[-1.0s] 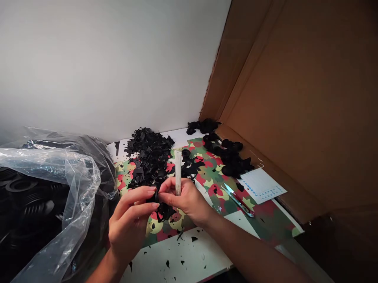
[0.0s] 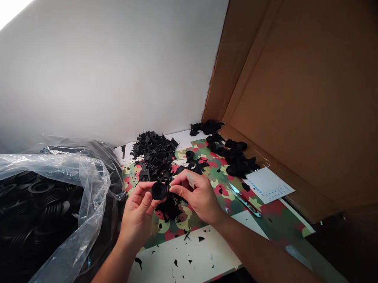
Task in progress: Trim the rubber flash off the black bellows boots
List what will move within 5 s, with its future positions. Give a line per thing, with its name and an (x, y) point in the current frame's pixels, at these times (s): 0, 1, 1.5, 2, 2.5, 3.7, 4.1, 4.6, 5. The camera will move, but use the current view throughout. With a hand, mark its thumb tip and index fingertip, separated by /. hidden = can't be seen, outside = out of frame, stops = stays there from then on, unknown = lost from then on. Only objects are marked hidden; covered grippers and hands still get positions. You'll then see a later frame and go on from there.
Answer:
black rubber bellows boot: (159, 191) (159, 198) (154, 192) (159, 195) (161, 201) (157, 201) stops
flat white stick tool: (190, 182) (173, 194) (192, 183) (193, 205) (193, 205) hidden hidden hidden hidden
metal thread snips: (245, 200) (245, 200) (245, 200) (241, 196) (198, 202) (160, 220) (159, 220) stops
left hand: (152, 189)/(154, 186) (158, 198)/(160, 204) (154, 195)/(154, 179) (155, 200)/(153, 190) (159, 207)/(157, 193) (156, 208)/(153, 194) stops
right hand: (168, 184)/(173, 189) (169, 206)/(174, 207) (184, 184)/(185, 190) (237, 195)/(234, 193) (205, 203)/(188, 187) (169, 213)/(157, 206) (165, 212)/(154, 207) (165, 210)/(154, 203) (165, 209)/(153, 204)

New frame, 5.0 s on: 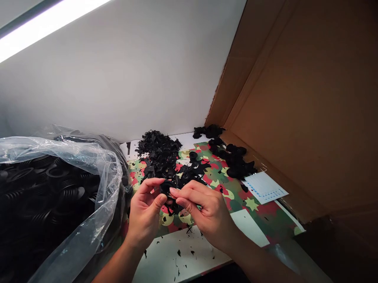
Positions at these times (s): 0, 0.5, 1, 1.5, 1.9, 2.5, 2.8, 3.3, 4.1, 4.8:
metal thread snips: (177, 198) (173, 196) (170, 197) (169, 198) (168, 197) (171, 199) (170, 200) (173, 199) (200, 193) (186, 198)
left hand: (167, 194)/(162, 182) (166, 193)/(160, 182) (167, 194)/(160, 183) (168, 195)/(161, 184) (168, 196)/(161, 186) (172, 198)/(166, 186) (172, 198)/(167, 187) (174, 198)/(168, 189) (169, 194)/(165, 184) (174, 198)/(168, 181)
right hand: (177, 196)/(166, 192) (177, 196)/(165, 189) (178, 197)/(167, 188) (176, 197)/(167, 190) (176, 197)/(166, 190) (178, 199)/(167, 195) (177, 199)/(168, 194) (179, 197)/(169, 195) (197, 194)/(187, 187) (186, 200)/(174, 195)

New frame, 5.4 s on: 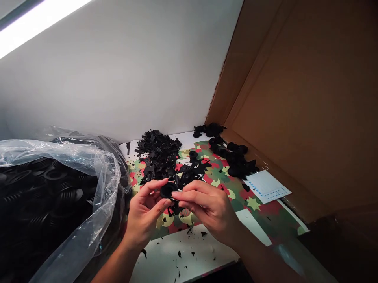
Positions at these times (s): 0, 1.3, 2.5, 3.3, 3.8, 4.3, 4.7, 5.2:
flat white stick tool: (194, 201) (194, 201) (194, 201) (194, 201) (194, 201) (194, 201) (193, 193) (190, 162)
metal thread snips: (178, 200) (184, 196) (181, 198) hidden hidden (238, 187) stops
left hand: (170, 198)/(165, 181) (173, 201)/(168, 184) (175, 203)/(169, 184) outside/(200, 265) outside unknown
right hand: (182, 201)/(170, 197) (184, 193)/(173, 191) (183, 196)/(169, 193) unknown

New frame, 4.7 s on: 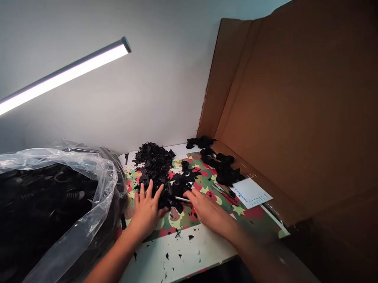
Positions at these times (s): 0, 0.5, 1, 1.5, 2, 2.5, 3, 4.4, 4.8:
flat white stick tool: (185, 200) (183, 171) (179, 172) (194, 173) (188, 197) (187, 198) (190, 181) (180, 170) (182, 173)
black rubber bellows boot: hidden hidden (167, 180) (156, 184) (159, 184) (159, 183) (158, 180) (172, 184) (171, 186)
left hand: (161, 208)/(161, 187) (159, 169)/(159, 158) (166, 176)/(165, 172) (166, 183)/(157, 182) (165, 185)/(158, 182) (167, 185)/(158, 183) (162, 180)/(153, 170) (173, 183)/(171, 183) (168, 184)/(169, 185)
right hand: (200, 206)/(185, 202) (179, 178)/(180, 174) (167, 180)/(169, 176) (185, 167)/(175, 174) (168, 185)/(168, 188) (168, 184)/(161, 183) (183, 173)/(182, 178) (176, 175)/(175, 177) (175, 173)/(177, 175)

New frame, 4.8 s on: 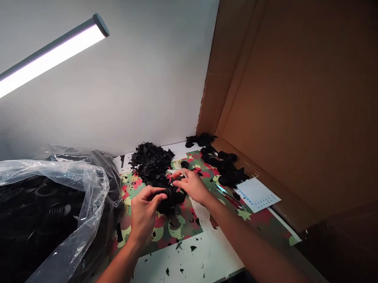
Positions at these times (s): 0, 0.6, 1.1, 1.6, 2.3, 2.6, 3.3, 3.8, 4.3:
flat white stick tool: (181, 176) (182, 174) (178, 182) (190, 166) (184, 176) (181, 179) (182, 178) (179, 185) (184, 181)
black rubber bellows boot: (168, 194) (171, 196) (163, 195) (168, 197) (166, 196) (165, 193) (161, 190) stops
left hand: (166, 192)/(166, 192) (172, 192)/(171, 197) (167, 192)/(165, 196) (169, 193)/(169, 197) (166, 193)/(167, 197) (167, 194)/(166, 194) (165, 191)/(162, 186) (162, 189)/(160, 189) (168, 191)/(163, 181)
right hand: (173, 177)/(176, 179) (179, 174)/(175, 178) (169, 188)/(168, 192) (183, 172)/(182, 178) (182, 179)/(178, 182) (170, 183)/(167, 186) (164, 186)/(168, 193) (164, 189)/(165, 190) (167, 187)/(165, 187)

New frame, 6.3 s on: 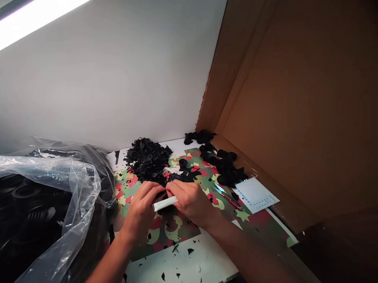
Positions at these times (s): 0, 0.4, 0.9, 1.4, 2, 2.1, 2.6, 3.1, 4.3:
flat white stick tool: (166, 203) (243, 166) (181, 179) (182, 174) (169, 192) (168, 193) (177, 182) (174, 183) (180, 178)
black rubber bellows boot: (164, 194) (156, 193) (159, 187) (160, 186) (158, 187) (157, 189) (158, 193) (162, 195) (162, 192)
left hand: (160, 191)/(167, 193) (158, 188)/(160, 190) (162, 191)/(160, 179) (160, 190)/(159, 183) (158, 188)/(156, 185) (161, 192)/(156, 188) (167, 197)/(162, 188) (170, 192)/(166, 195) (161, 196)/(156, 193)
right hand: (170, 189)/(169, 200) (223, 156)/(217, 163) (166, 181)/(170, 191) (165, 182)/(170, 191) (158, 194)/(166, 201) (157, 195)/(165, 204) (160, 190)/(160, 191) (170, 187)/(170, 193) (165, 180)/(168, 188)

